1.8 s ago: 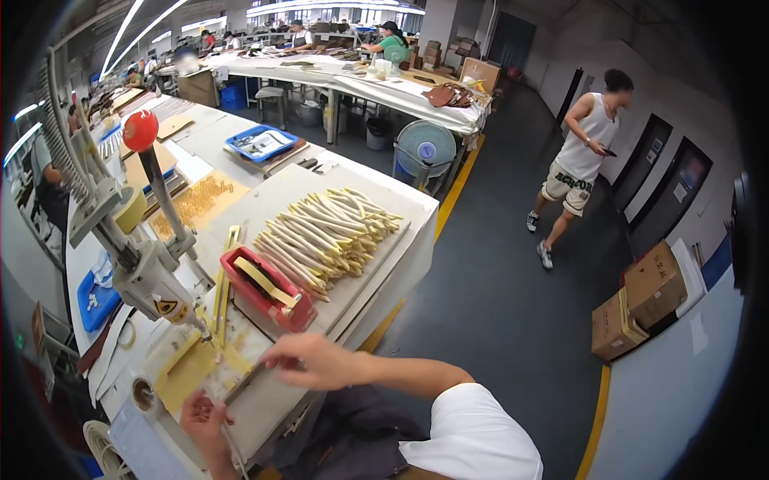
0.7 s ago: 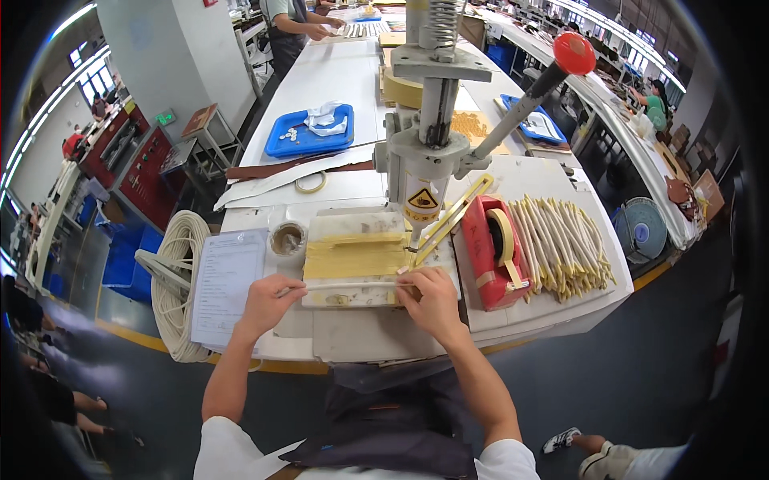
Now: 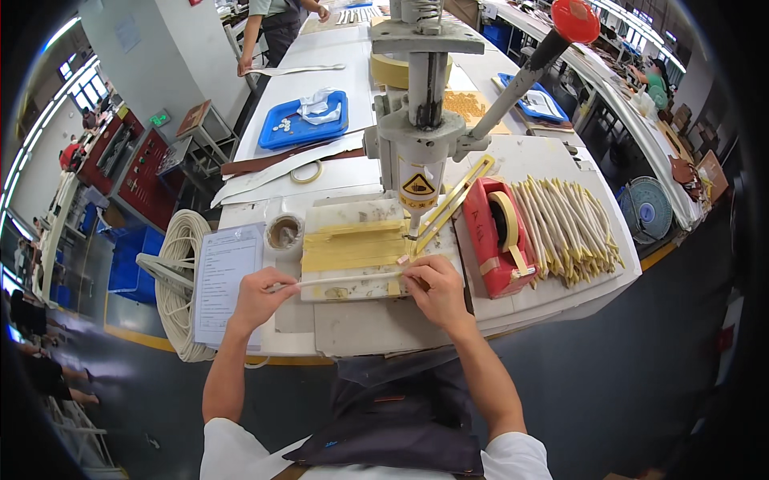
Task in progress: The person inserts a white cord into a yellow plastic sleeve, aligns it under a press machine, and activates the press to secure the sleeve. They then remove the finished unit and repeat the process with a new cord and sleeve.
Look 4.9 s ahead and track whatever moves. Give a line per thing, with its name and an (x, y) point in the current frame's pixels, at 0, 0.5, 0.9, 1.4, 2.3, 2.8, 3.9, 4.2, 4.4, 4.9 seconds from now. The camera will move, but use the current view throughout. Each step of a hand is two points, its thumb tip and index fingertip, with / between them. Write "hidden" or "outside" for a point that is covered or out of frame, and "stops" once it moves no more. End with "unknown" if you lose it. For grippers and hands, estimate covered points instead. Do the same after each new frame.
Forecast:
long white cord: (351, 278) (349, 277) (351, 277) (352, 272) (432, 320) (453, 308) (449, 308) (456, 319) (462, 318) (466, 321)
strip of yellow masking tape: hidden hidden hidden hidden (524, 246) (522, 275) (431, 369) (414, 355) (413, 354) (418, 359)
left hand: (295, 289)/(293, 283) (297, 287)/(294, 281) (300, 285)/(298, 280) (296, 283)/(296, 279) (385, 361)/(387, 360) (402, 351)/(404, 353) (402, 353)/(409, 347) (403, 359)/(408, 347) (404, 362)/(408, 348) (408, 367)/(410, 352)
right hand: (408, 279)/(409, 273) (410, 274)/(411, 266) (413, 274)/(412, 266) (410, 279)/(410, 259) (536, 255)/(524, 257) (525, 288)/(524, 298) (433, 365)/(439, 367) (416, 360)/(428, 361) (419, 357)/(430, 358) (420, 360)/(433, 354)

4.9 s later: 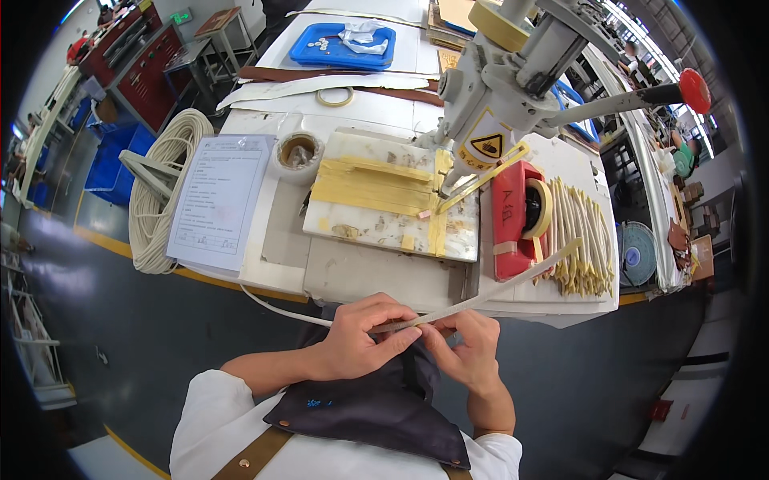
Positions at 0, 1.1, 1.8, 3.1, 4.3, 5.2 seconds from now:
long white cord: (478, 299) (480, 329) (475, 343) (488, 352) (450, 325) (458, 327)
strip of yellow masking tape: (419, 325) (427, 348) (435, 345) (429, 351) (427, 336) (418, 337)
left hand: (408, 332)/(412, 316) (419, 354)/(421, 357) (406, 343)/(427, 339) (422, 343)/(417, 369) (401, 339)/(411, 332) (409, 341)/(410, 335)
right hand: (422, 327)/(436, 324) (427, 339)/(430, 332) (462, 328)/(427, 329) (435, 345)/(432, 336) (438, 338)/(420, 335) (418, 345)/(419, 337)

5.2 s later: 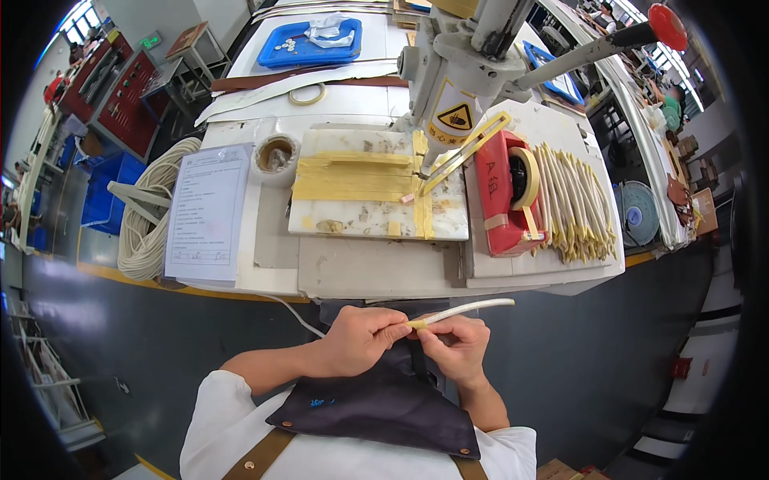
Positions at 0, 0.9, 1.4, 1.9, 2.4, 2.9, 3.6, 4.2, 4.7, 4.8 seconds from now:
long white cord: (457, 310) (436, 303) (443, 280) (430, 251) (426, 225) (409, 219) (414, 184) (402, 195) (411, 193) (410, 194)
strip of yellow masking tape: (417, 324) (389, 320) (388, 311) (385, 276) (385, 248) (385, 235) (407, 190) (411, 192) stops
left hand: (408, 329)/(408, 323) (387, 313)/(387, 329) (384, 301)/(391, 320) (383, 283)/(380, 273) (370, 274)/(367, 255) (362, 256)/(366, 240) (373, 212)/(380, 204) (368, 220)/(382, 208) (376, 223)/(389, 207) (378, 224)/(391, 207)
right hand: (418, 332)/(419, 324) (405, 323)/(399, 314) (445, 283)/(436, 261) (431, 251)/(423, 239) (457, 203)/(450, 189) (449, 189)/(478, 166) (438, 161)/(457, 145) (438, 170)/(452, 143) (447, 177)/(454, 157) (448, 176)/(454, 153)

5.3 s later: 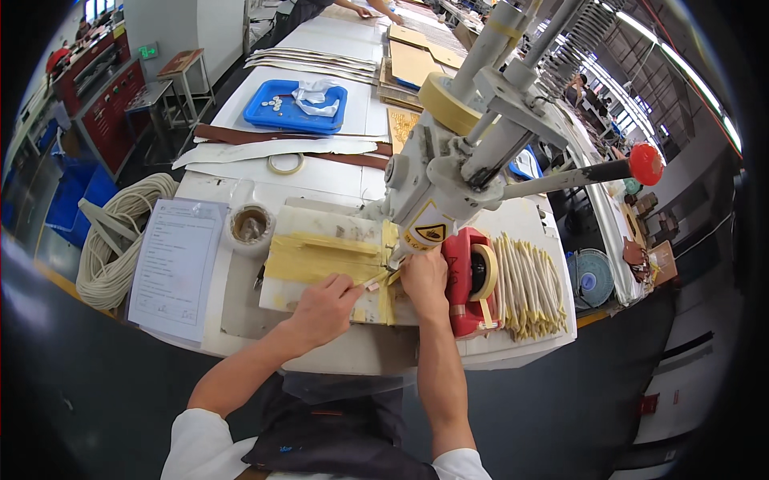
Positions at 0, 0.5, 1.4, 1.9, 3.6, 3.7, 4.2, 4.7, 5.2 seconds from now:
long white cord: (377, 278) (378, 279) (377, 277) (377, 277) (361, 277) (352, 275) (348, 272) (352, 267) (336, 269)
short white cord piece with yellow ends: hidden hidden hidden hidden (429, 244) (429, 244) (435, 233) (438, 235) (561, 284)
press lever with red knob: (589, 174) (589, 174) (589, 174) (589, 174) (577, 248) (592, 190) (592, 175) stops
left hand: (346, 303)/(361, 290) (345, 303)/(362, 289) (346, 302)/(361, 286) (355, 299)/(364, 287) (349, 291)/(356, 278) (342, 288)/(348, 273) (343, 286)/(343, 270) (345, 282)/(344, 268) (332, 277)/(334, 265)
right hand: (407, 262)/(412, 249) (405, 261)/(413, 246) (402, 260)/(417, 241) (403, 260)/(418, 237) (649, 277)/(616, 260) (670, 175)/(627, 137) (401, 287)/(397, 262) (400, 277)/(401, 269) (550, 334)/(559, 340)

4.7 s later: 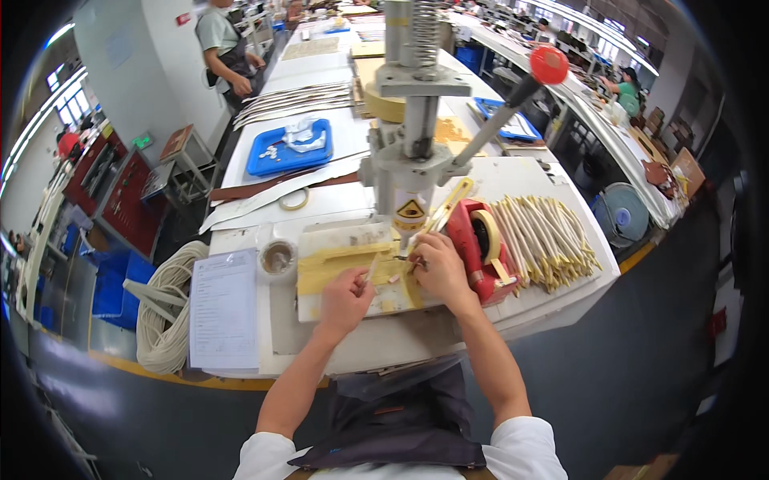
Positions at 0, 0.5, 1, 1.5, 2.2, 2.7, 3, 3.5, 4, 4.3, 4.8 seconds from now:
long white cord: (371, 269) (359, 275) (358, 274) (397, 359) (341, 297) (341, 295) (341, 297) (341, 297) (333, 309) (406, 325) (435, 325)
short white cord piece with yellow ends: (440, 217) (559, 219) (562, 237) hidden hidden hidden hidden hidden hidden hidden hidden
strip of yellow masking tape: hidden hidden hidden hidden hidden hidden hidden hidden hidden (493, 265) (510, 276)
left hand: (369, 284)/(365, 272) (357, 283)/(356, 272) (355, 281)/(354, 271) (389, 366)/(392, 358) (294, 308)/(291, 301) (292, 309)/(291, 304) (289, 313)/(289, 307) (291, 309)/(291, 307) (293, 334)/(293, 330) (369, 366)/(374, 365) (390, 368)/(394, 368)
right hand: (418, 266)/(417, 258) (566, 271)/(576, 274) (560, 243)/(562, 238) (415, 357)/(412, 339) (391, 297)/(394, 290) (396, 296)/(397, 288) (396, 296)/(396, 290) (397, 296)/(397, 290) (506, 268)/(505, 261) (498, 270)/(498, 277) (517, 278)/(505, 281)

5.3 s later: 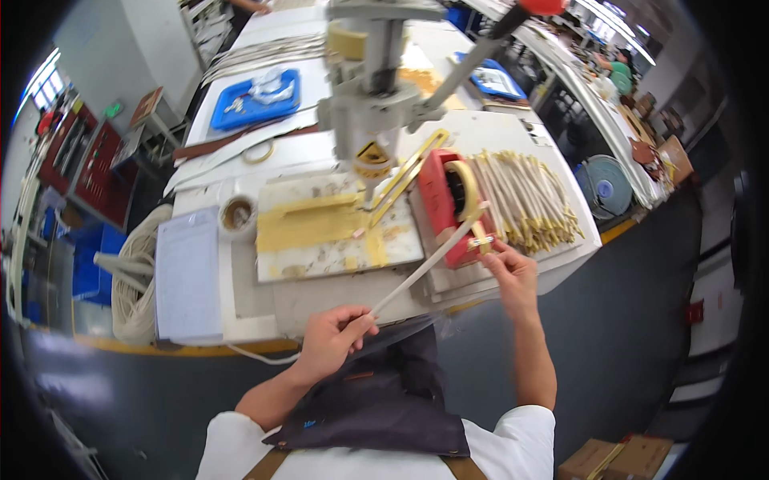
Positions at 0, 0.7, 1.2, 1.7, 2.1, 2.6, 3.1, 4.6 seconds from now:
long white cord: (418, 271) (440, 290) (444, 297) (464, 326) (475, 329) (455, 321) (458, 318) (458, 330)
strip of yellow masking tape: (485, 247) (392, 336) (392, 331) (397, 348) (407, 349) (415, 354) (419, 351) (404, 349)
left hand: (369, 318)/(374, 314) (385, 329)/(388, 316) (387, 334)/(388, 322) (394, 342)/(395, 339) (410, 358)/(399, 348) (407, 363)/(412, 382) (405, 359)/(403, 336) (400, 360)/(394, 348)
right hand: (486, 256)/(483, 265) (399, 341)/(406, 337) (398, 331)/(407, 328) (403, 353)/(417, 343) (426, 340)/(416, 335) (421, 339)/(413, 342) (426, 345)/(421, 326) (406, 356)/(401, 344)

